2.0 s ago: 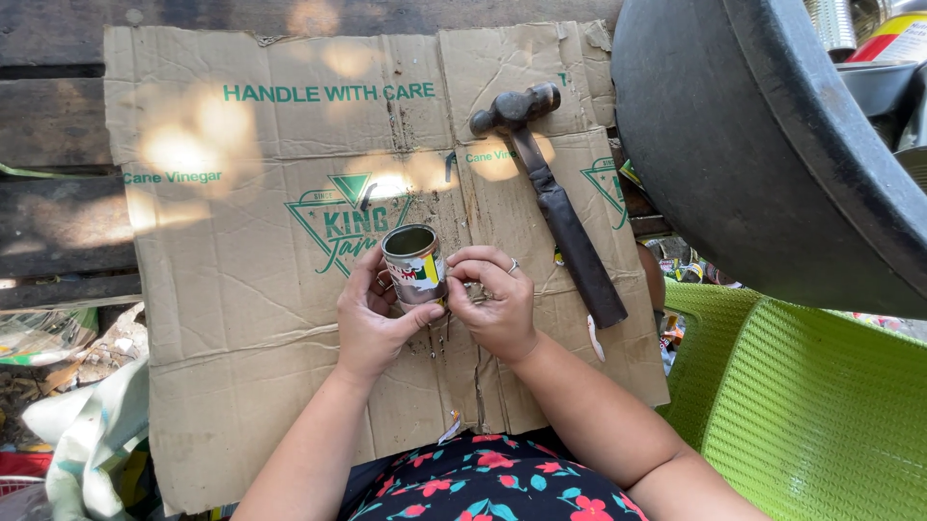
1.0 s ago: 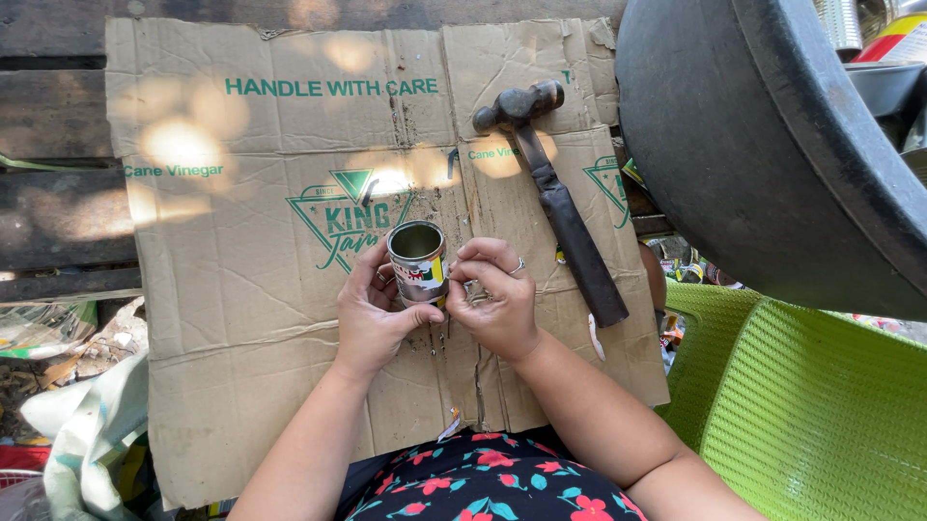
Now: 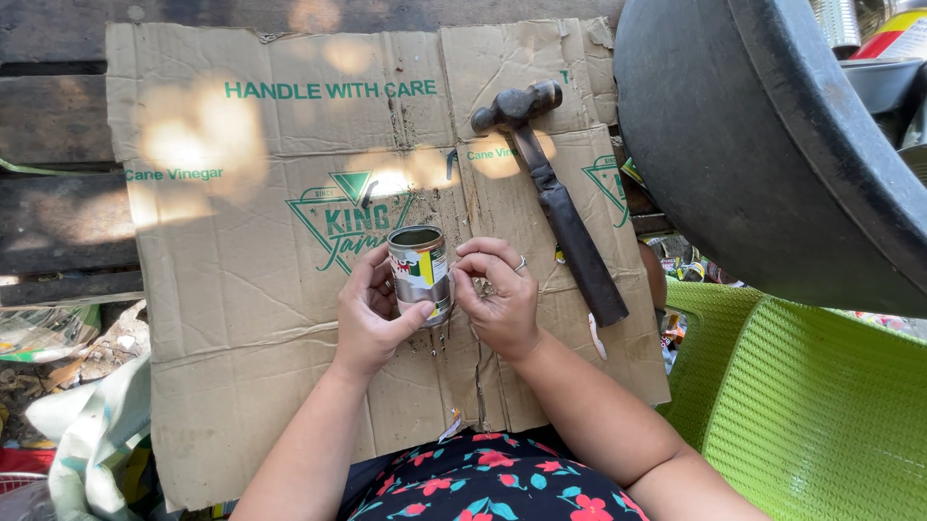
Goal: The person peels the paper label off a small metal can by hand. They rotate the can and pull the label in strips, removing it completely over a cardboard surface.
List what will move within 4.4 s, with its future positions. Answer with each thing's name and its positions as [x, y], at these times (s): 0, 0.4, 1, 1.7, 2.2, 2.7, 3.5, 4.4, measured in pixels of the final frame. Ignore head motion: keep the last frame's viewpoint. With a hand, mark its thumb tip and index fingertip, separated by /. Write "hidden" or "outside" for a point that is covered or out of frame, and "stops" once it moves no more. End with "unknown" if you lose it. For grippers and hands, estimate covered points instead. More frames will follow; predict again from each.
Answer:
small metal can: [420, 272] [416, 272] [413, 270] [413, 273] [410, 275] [405, 278] stops
narrow red, green and white label strip: hidden [444, 283] [445, 282] [447, 282] [448, 277] [456, 276] [462, 278] [470, 245]
left hand: [436, 311]/[394, 243] [442, 315]/[406, 242] [438, 310]/[399, 244] [431, 308]/[393, 237] [424, 301]/[399, 243] [413, 304]/[391, 241] [413, 307]/[400, 256] [398, 304]/[386, 256]
right hand: [450, 267]/[454, 267] [452, 274]/[455, 274] [441, 281]/[443, 279] [450, 280]/[454, 279] [461, 275]/[462, 275] [470, 274]/[471, 277] [485, 271]/[480, 277] [475, 254]/[480, 248]

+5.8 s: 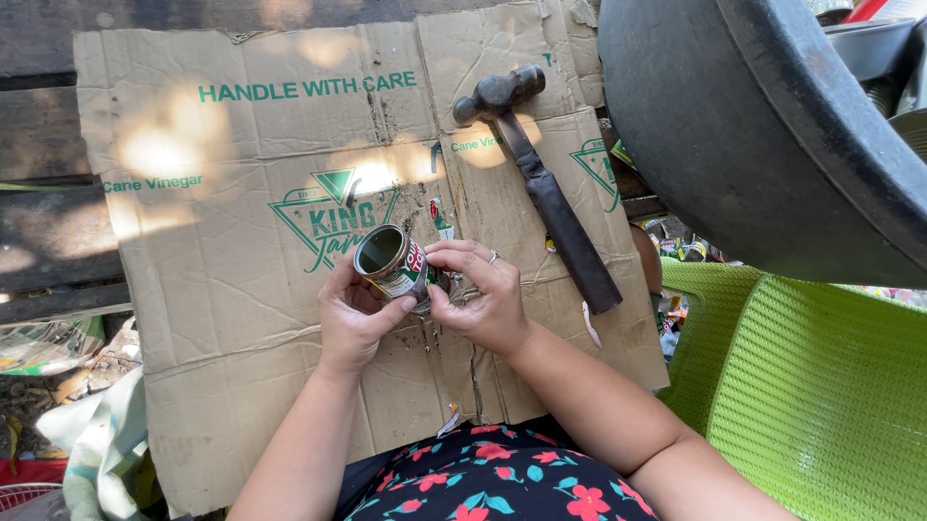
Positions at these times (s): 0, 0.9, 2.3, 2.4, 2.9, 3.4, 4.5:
right hand: [428, 283]/[426, 259] [432, 270]/[430, 272] [434, 274]/[434, 274] [441, 267]/[438, 268] [438, 274]/[424, 287] [424, 276]/[448, 287] [416, 284]/[439, 293]

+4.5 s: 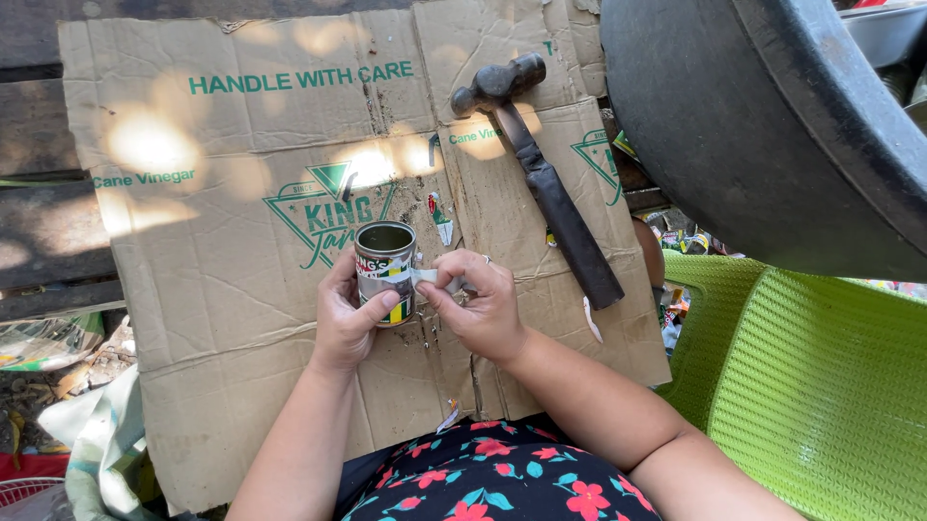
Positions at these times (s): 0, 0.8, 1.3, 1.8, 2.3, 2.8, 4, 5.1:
small metal can: [385, 272] [376, 269] [379, 266] [379, 263] [380, 263] [378, 266] [383, 258] [411, 283]
wide white-backed label scrap: [423, 276] [423, 244] [421, 263] stops
left hand: [400, 295]/[379, 244] [362, 284]/[366, 233] [377, 289]/[360, 236] [380, 289]/[363, 238] [382, 290]/[363, 239] [391, 295]/[370, 246] [409, 290]/[357, 233] [426, 314]/[394, 243]
right hand: [416, 282]/[439, 291] [437, 250]/[448, 255] [411, 286]/[411, 275] [415, 285]/[414, 277] [414, 283]/[416, 283] [418, 277]/[416, 276] [443, 261]/[428, 271] [427, 276]/[438, 266]

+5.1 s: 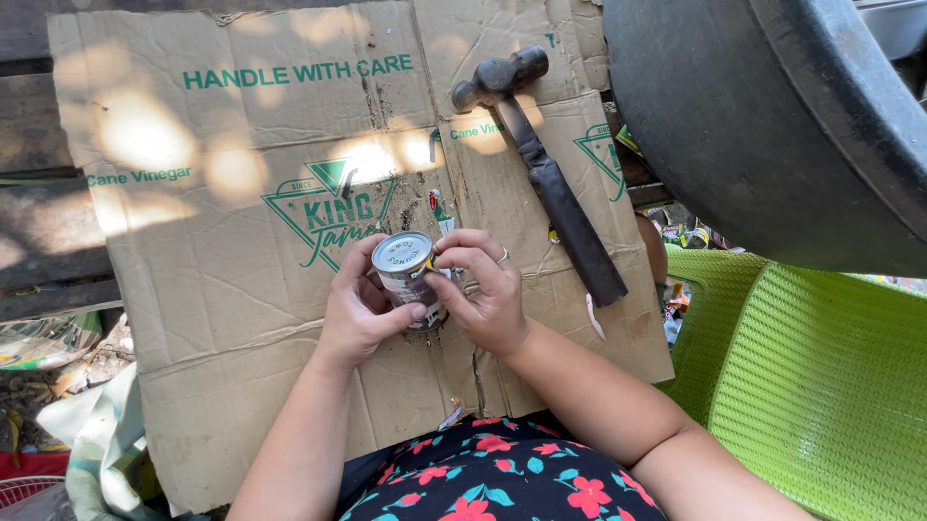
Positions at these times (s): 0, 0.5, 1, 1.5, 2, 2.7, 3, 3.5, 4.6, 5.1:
green label strip with yellow band: [430, 263] [440, 258] [459, 255] [467, 226] [466, 209] stops
left hand: [424, 312]/[390, 240] [411, 294]/[390, 222] [418, 305]/[386, 230] [415, 306]/[387, 230] [421, 318]/[396, 234] [433, 309]/[390, 240] [438, 314]/[389, 246] [441, 312]/[390, 250] [449, 319]/[396, 255] [436, 301]/[390, 238]
right hand: [424, 274]/[435, 264] [442, 260]/[446, 260] [444, 258]/[439, 259] [446, 248]/[466, 232] [422, 273]/[438, 236] [433, 267]/[436, 259] [435, 265]/[436, 260] [434, 263]/[436, 260] [441, 246]/[440, 241] [425, 264]/[425, 259]

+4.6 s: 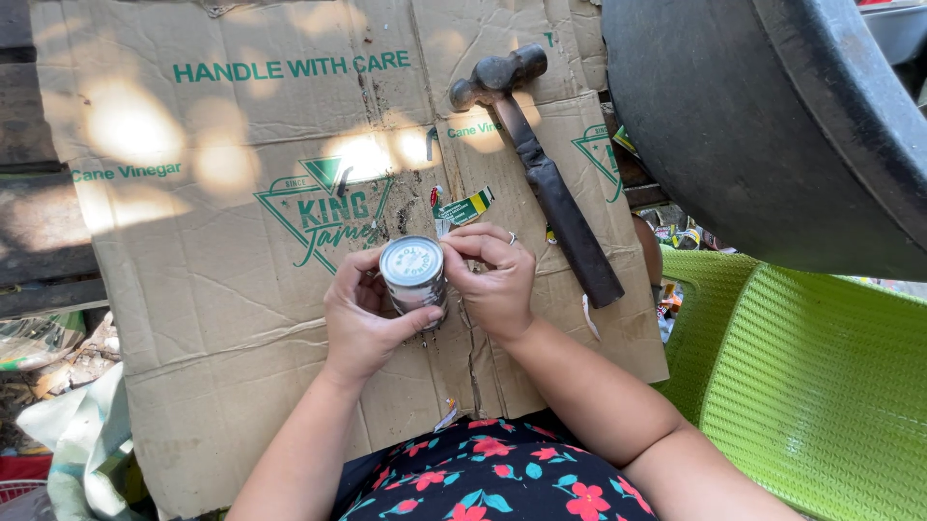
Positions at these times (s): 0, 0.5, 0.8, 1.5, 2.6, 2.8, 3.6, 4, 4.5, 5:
small metal can: [414, 279] [405, 274] [405, 271] [406, 270] [406, 271] [411, 272] [403, 278] [397, 276] [394, 277] [379, 277]
thin pale label strip: hidden hidden hidden hidden hidden hidden [429, 263] [427, 261] [434, 261] [449, 251]
left hand: [449, 319]/[395, 253] [437, 301]/[390, 236] [443, 299]/[392, 239] [444, 293]/[395, 240] [442, 298]/[394, 236] [434, 298]/[383, 226] [405, 285]/[385, 235] [405, 286]/[383, 236] [388, 282]/[376, 222] [367, 280]/[373, 222]
right hand: [442, 245]/[442, 240] [427, 263]/[427, 258] [430, 258]/[430, 256] [429, 252]/[428, 247] [423, 261]/[431, 248] [433, 252]/[436, 251] [448, 261]/[447, 262] [450, 265]/[448, 266] [470, 261]/[465, 265] [455, 257]/[460, 259]

